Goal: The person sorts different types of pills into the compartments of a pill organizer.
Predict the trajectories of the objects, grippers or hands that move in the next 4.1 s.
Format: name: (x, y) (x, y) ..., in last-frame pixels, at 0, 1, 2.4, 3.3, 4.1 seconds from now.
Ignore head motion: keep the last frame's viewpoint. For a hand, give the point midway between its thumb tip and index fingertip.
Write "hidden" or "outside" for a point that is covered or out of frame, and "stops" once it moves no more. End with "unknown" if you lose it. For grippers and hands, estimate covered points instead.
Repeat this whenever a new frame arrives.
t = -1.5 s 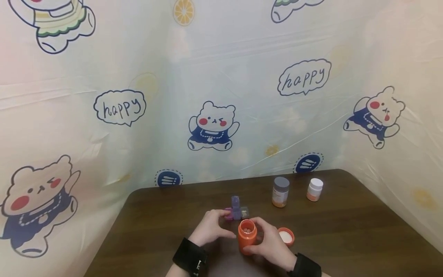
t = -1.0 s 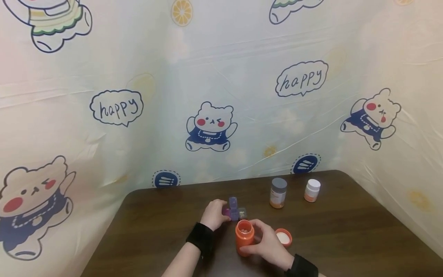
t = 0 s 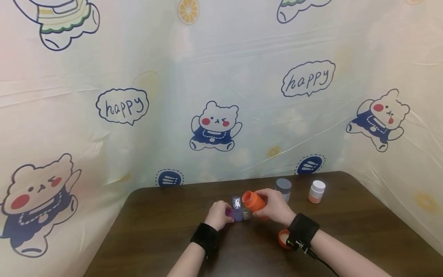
orange pill bottle: (255, 203) (250, 207) (248, 207) stops

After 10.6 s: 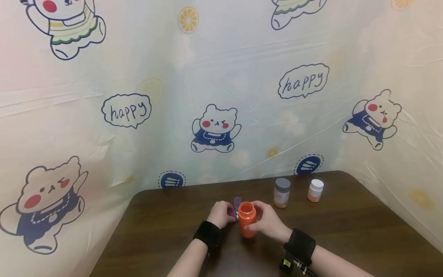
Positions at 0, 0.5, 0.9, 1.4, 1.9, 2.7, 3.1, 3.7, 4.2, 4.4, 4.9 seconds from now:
orange pill bottle: (248, 219) (246, 245) (247, 248) (247, 248) (247, 248) (248, 248) (249, 249) stops
orange bottle cap: (285, 240) (285, 240) (285, 240) (285, 237) (285, 235) (281, 228) (265, 222) (251, 229) (247, 232) stops
left hand: (234, 217) (233, 217) (233, 216) (230, 216) (241, 231) (250, 244) stops
right hand: (244, 218) (243, 243) (242, 247) (259, 240) (280, 237) (279, 230) (265, 225) (248, 233) (242, 241) (242, 245) (242, 250)

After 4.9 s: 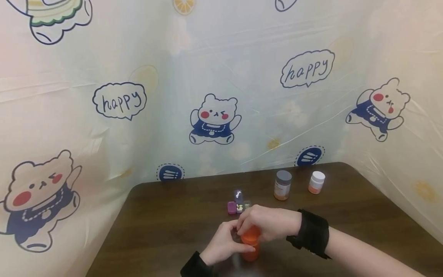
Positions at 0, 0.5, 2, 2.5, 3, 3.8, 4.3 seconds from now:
right hand: (243, 244) (245, 236) (243, 242) (243, 232) (244, 239) stops

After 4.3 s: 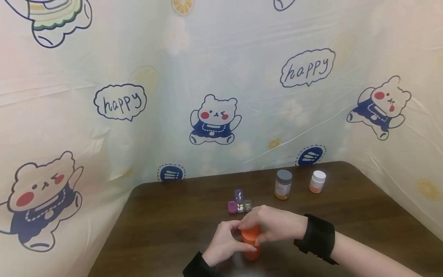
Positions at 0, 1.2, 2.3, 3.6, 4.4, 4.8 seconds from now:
orange pill bottle: (251, 245) (282, 215) (301, 186) stops
orange bottle cap: (251, 230) (283, 200) (303, 175) stops
left hand: (253, 238) (248, 247) (246, 243) (232, 212) stops
right hand: (245, 240) (281, 204) (303, 177) (239, 190) (235, 213) (237, 218)

